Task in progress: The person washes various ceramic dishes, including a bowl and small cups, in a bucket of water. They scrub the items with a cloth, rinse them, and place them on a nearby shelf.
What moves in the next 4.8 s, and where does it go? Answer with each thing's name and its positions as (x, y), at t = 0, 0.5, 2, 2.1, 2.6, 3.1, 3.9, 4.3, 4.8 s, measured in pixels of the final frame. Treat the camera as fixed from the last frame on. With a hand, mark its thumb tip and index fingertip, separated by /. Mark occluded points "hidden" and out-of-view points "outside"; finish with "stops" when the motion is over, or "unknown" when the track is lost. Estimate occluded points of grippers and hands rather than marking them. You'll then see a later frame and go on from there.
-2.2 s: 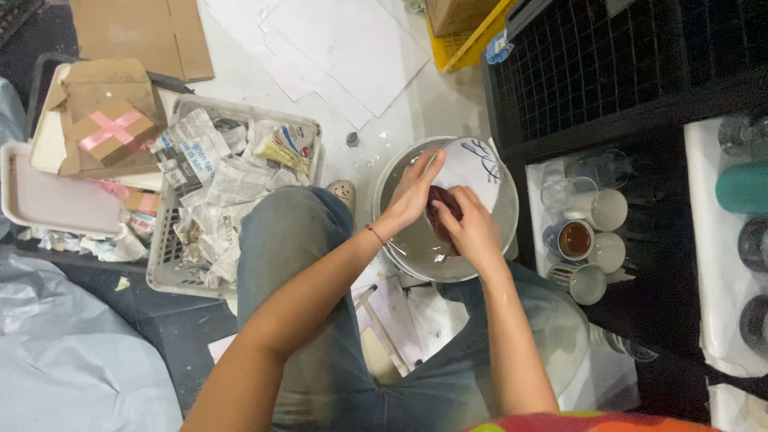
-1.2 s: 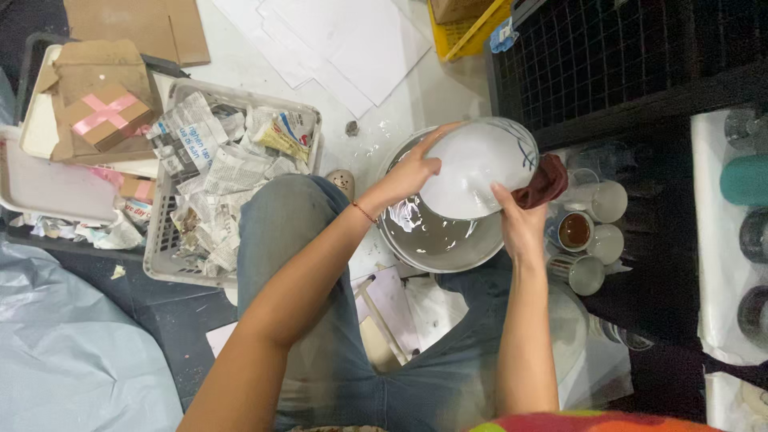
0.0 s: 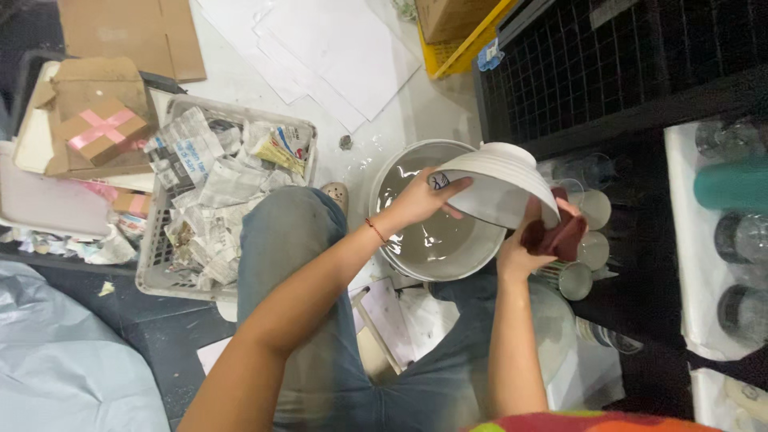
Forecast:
large white bowl with blue pattern: (498, 186) (494, 203) (526, 266) (531, 304) outside outside outside outside outside
maroon cloth: (557, 234) (556, 244) (591, 345) (582, 389) outside outside outside outside outside
stack of small blue patterned bowls: hidden hidden hidden outside outside outside (748, 418) outside outside
left hand: (464, 188)/(471, 169) (466, 170)/(463, 158) (479, 234)/(491, 230) (491, 259)/(496, 259) (582, 428)/(606, 389) outside/(673, 392) (744, 412)/(729, 365) (735, 422)/(732, 379) outside
right hand: (534, 195)/(555, 198) (536, 211)/(564, 210) (564, 335)/(580, 317) (564, 372)/(574, 352) outside outside outside outside outside

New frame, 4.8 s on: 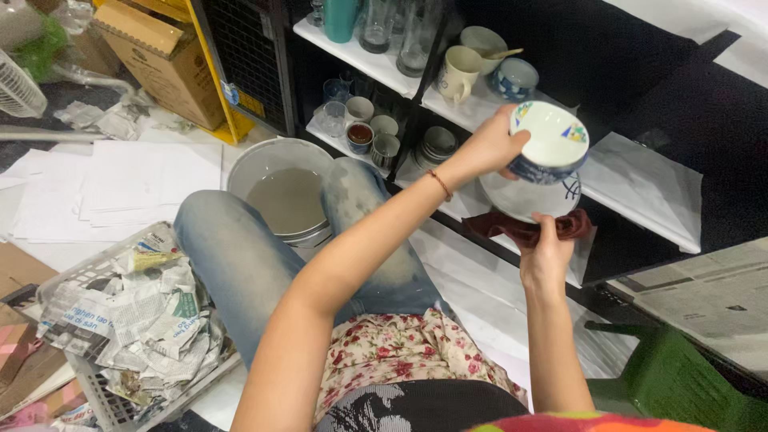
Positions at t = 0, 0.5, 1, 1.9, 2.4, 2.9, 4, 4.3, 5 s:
large white bowl with blue pattern: (528, 196) (532, 172) (527, 173) (545, 127) (544, 124) (544, 118) hidden hidden hidden
maroon cloth: (526, 229) (525, 221) (522, 222) (574, 169) (569, 163) (539, 162) (332, 160) (277, 163) (265, 173)
stack of small blue patterned bowls: (547, 142) (534, 164) (526, 166) (544, 118) (544, 117) (547, 110) hidden hidden hidden
left hand: (528, 135)/(524, 111) (521, 153)/(508, 131) (505, 155)/(494, 145) (520, 140)/(491, 105) (517, 149)/(501, 111) (511, 141)/(504, 101) (311, 193)/(306, 177) (283, 170)/(273, 147) (246, 152)/(289, 161)
right hand: (540, 217)/(543, 211) (539, 205)/(546, 191) (536, 206)/(540, 195) (549, 155)/(557, 146) (549, 144)/(549, 138) (556, 142)/(548, 133) (353, 132)/(349, 122) (308, 181)/(283, 146) (260, 164)/(236, 155)

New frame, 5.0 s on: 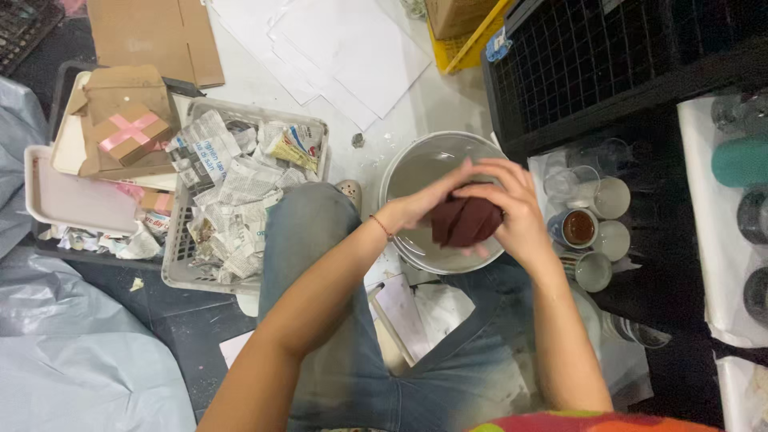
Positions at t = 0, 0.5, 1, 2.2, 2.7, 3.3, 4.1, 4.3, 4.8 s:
maroon cloth: (464, 220) (465, 217) (473, 214) (460, 200) (450, 198) (478, 225) (475, 186) (472, 189) (473, 180)
left hand: (465, 166)/(494, 205) (472, 233)/(472, 239) (480, 242)/(464, 233) (461, 207)/(448, 181) (447, 190)/(444, 171) (479, 219)/(502, 224) (463, 182)/(466, 175) (462, 182)/(461, 178) (462, 175)/(460, 172)
right hand: (470, 215)/(460, 194) (486, 225)/(479, 212) (483, 204)/(483, 201) (464, 193)/(461, 184) (450, 202)/(450, 195) (485, 185)/(487, 192) (473, 188)/(475, 180) (464, 192)/(468, 189) (460, 192)/(463, 182)

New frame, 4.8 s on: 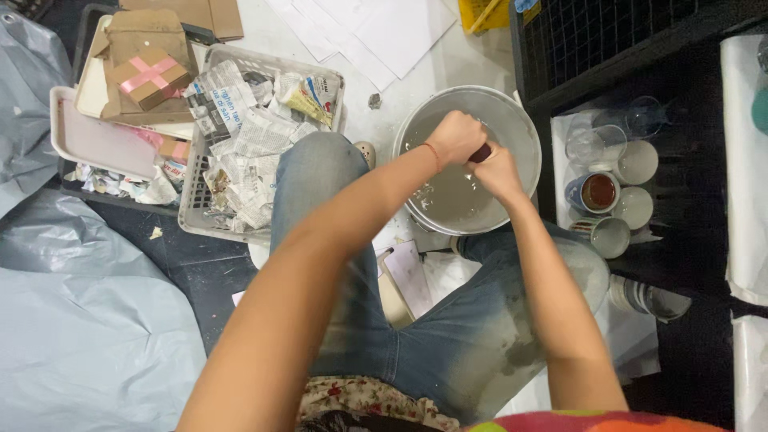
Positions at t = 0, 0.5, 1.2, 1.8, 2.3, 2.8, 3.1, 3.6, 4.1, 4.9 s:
maroon cloth: (480, 152) (468, 123) (487, 138) (512, 86) (561, 95) (552, 124) (507, 92) (457, 91) (454, 99) (442, 60)
left hand: (469, 147)/(468, 144) (462, 141)/(462, 102) (477, 101)/(471, 80) (415, 58)/(417, 65) (402, 51)/(362, 11) (470, 109)/(451, 112) (449, 48)/(457, 54) (417, 46)/(432, 25) (412, 13)/(410, 8) (415, 17)/(424, 9)
right hand: (466, 164)/(470, 153) (464, 141)/(465, 127) (508, 115)/(504, 105) (597, 48)/(579, 38) (690, 43)/(648, 29) (700, 66)/(653, 48) (589, 61)/(570, 39) (503, 50)/(493, 28) (516, 80)/(494, 53) (459, 64)/(450, 39)

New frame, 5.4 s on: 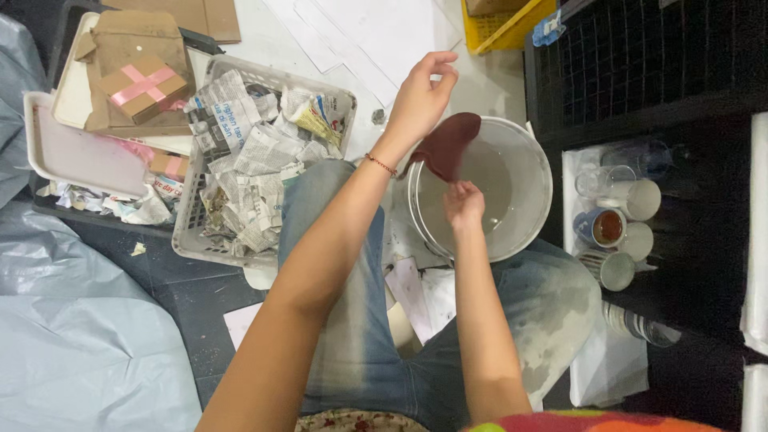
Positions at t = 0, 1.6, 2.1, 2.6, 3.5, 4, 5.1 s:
small white ceramic cup: hidden hidden hidden hidden (586, 349) hidden (450, 178)

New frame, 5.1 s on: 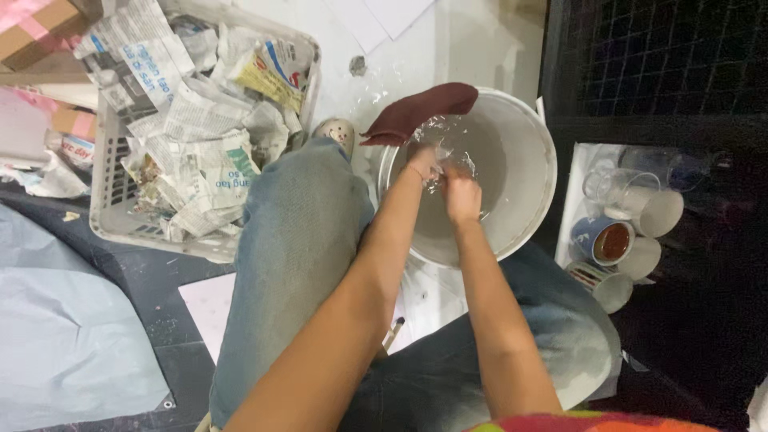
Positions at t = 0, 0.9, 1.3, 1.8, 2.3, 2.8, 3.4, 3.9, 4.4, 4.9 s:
maroon cloth: (420, 112) (420, 112) (420, 112) (420, 112) (420, 112) (420, 112) (420, 112) (424, 135) (630, 319) (584, 242)
small white ceramic cup: (440, 163) (447, 158) (446, 161) (440, 157) (453, 166) (448, 156) hidden hidden (468, 226) (494, 211)
left hand: (444, 135)/(443, 142) (445, 141)/(444, 143) (450, 138)/(436, 146) (446, 154)/(436, 150) (458, 142)/(468, 155) (459, 144)/(454, 141) (460, 187)/(463, 175) (439, 216)/(444, 202) (482, 203)/(494, 198) (483, 175)/(535, 165)
right hand: (443, 179)/(444, 168) (450, 162)/(461, 149) (442, 162)/(447, 149) (448, 164)/(454, 158) (445, 166)/(451, 162) (454, 162)/(459, 155) (461, 188)/(463, 164) (460, 118)/(455, 116) (702, 280)/(701, 255) (510, 236)/(534, 224)

